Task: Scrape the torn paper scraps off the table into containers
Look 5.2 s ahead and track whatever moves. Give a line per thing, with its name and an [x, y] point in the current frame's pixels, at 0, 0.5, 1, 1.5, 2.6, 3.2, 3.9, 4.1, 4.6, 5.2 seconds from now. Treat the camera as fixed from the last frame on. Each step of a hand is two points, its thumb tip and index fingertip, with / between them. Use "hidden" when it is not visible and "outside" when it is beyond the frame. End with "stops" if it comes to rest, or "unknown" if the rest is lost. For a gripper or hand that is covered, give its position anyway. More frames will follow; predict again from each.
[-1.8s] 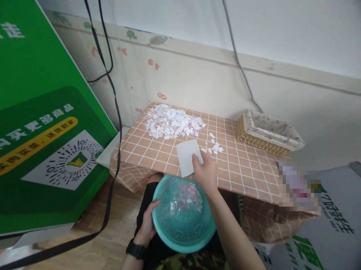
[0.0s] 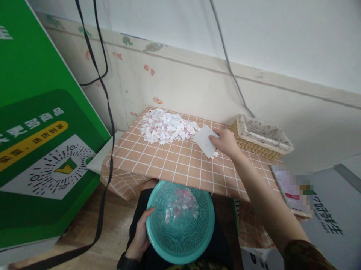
white scraper card: [205, 141] [205, 138] [203, 138] [207, 148] [198, 139] [196, 139] [211, 139] [211, 144] [213, 144] [219, 148]
small bunch of paper scraps: [214, 154] [214, 154] [214, 154] [214, 154] [214, 154] [214, 154] [214, 154] [210, 154] [208, 153] [206, 152]
right hand: [212, 136]/[209, 137] [212, 133]/[208, 134] [209, 134]/[205, 133] [215, 145]/[212, 140] [205, 137]/[201, 133] [202, 136]/[198, 132] [215, 135]/[211, 132] [216, 139]/[211, 135] [218, 139]/[214, 136] [222, 142]/[217, 139]

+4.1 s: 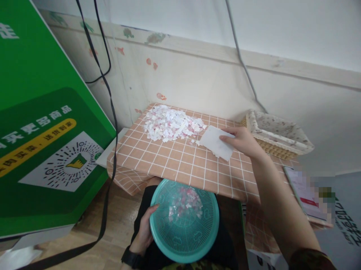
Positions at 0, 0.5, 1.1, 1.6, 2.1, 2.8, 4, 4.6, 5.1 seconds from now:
white scraper card: [217, 143] [218, 142] [225, 147] [231, 145] [231, 146] [232, 149] [230, 150] [221, 153] [211, 149]
small bunch of paper scraps: [215, 154] [213, 153] [211, 151] [214, 148] [213, 147] [213, 147] [211, 145] [207, 140] hidden
right hand: [222, 136]/[217, 133] [225, 137]/[220, 134] [229, 141]/[224, 137] [237, 139]/[232, 136] [237, 141]/[233, 138] [239, 144]/[235, 140] [236, 144]/[232, 142] [226, 149]/[222, 145] [219, 145]/[214, 140]

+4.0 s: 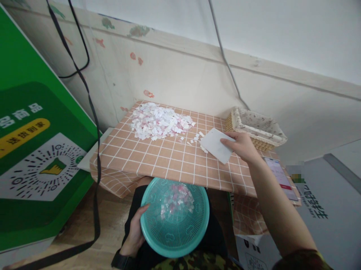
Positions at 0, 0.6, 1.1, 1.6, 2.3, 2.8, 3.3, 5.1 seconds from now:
white scraper card: [217, 146] [209, 149] [199, 145] [203, 148] [194, 143] [191, 143] [190, 141] [197, 139]
right hand: [222, 140]/[219, 137] [213, 144]/[209, 141] [206, 140]/[202, 136] [208, 145]/[204, 140] [199, 141]/[196, 135] [198, 142]/[194, 135] [197, 140]/[193, 132] [204, 135]/[203, 128]

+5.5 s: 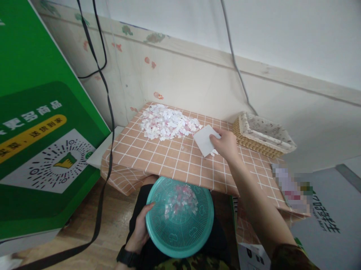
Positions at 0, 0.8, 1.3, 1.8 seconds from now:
white scraper card: [206, 140] [197, 134] [202, 135] [202, 135]
right hand: [213, 135]/[210, 129] [205, 130]/[202, 122] [207, 129]/[203, 122] [209, 129]/[204, 122]

